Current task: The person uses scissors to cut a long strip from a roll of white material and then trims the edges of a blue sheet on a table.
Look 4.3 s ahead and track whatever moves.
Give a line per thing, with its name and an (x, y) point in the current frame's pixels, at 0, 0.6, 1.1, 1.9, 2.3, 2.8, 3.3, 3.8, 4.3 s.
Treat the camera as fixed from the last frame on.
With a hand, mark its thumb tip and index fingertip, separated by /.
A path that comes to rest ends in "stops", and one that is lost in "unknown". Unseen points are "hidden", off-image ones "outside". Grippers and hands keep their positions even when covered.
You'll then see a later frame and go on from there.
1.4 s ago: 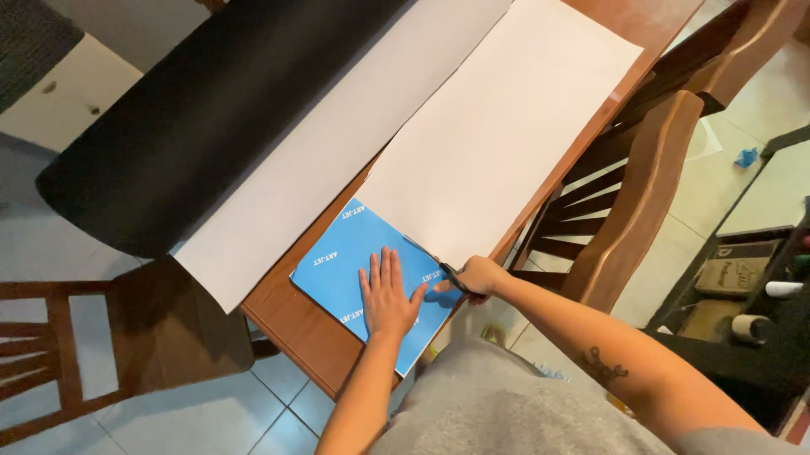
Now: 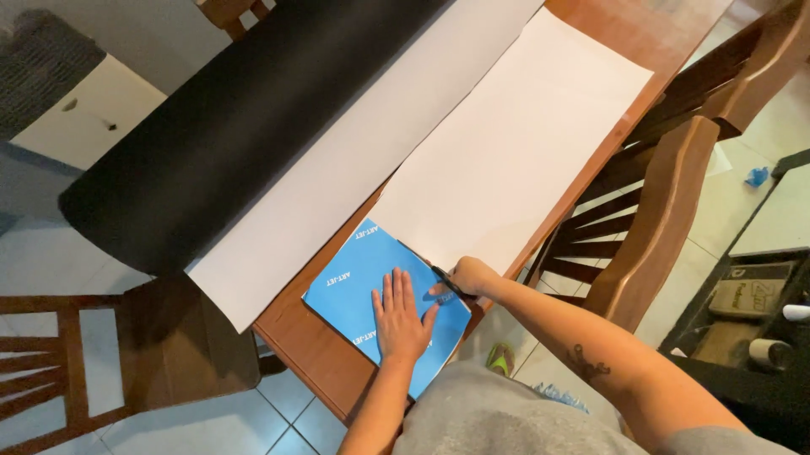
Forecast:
black-handled scissors: (438, 272) (426, 264) (419, 259) (405, 250) (399, 245) (391, 242) (393, 236) (405, 279) (401, 281)
blue Art-Jet sheet: (383, 303) (383, 303) (383, 303) (383, 303) (383, 303) (383, 303) (383, 303) (383, 313) (378, 328)
left hand: (438, 305)/(406, 273) (438, 304)/(402, 274) (437, 303)/(399, 275) (437, 306)/(398, 276) (438, 306)/(398, 277) (438, 307)/(399, 277) (438, 306)/(398, 277) (358, 340)/(347, 349) (340, 351)/(331, 353)
right hand: (440, 283)/(453, 292) (431, 277)/(442, 284) (425, 273)/(436, 280) (406, 261)/(419, 270) (389, 262)/(417, 268) (388, 252)/(410, 262) (405, 256)/(412, 255) (431, 294)/(425, 279) (417, 300)/(418, 297)

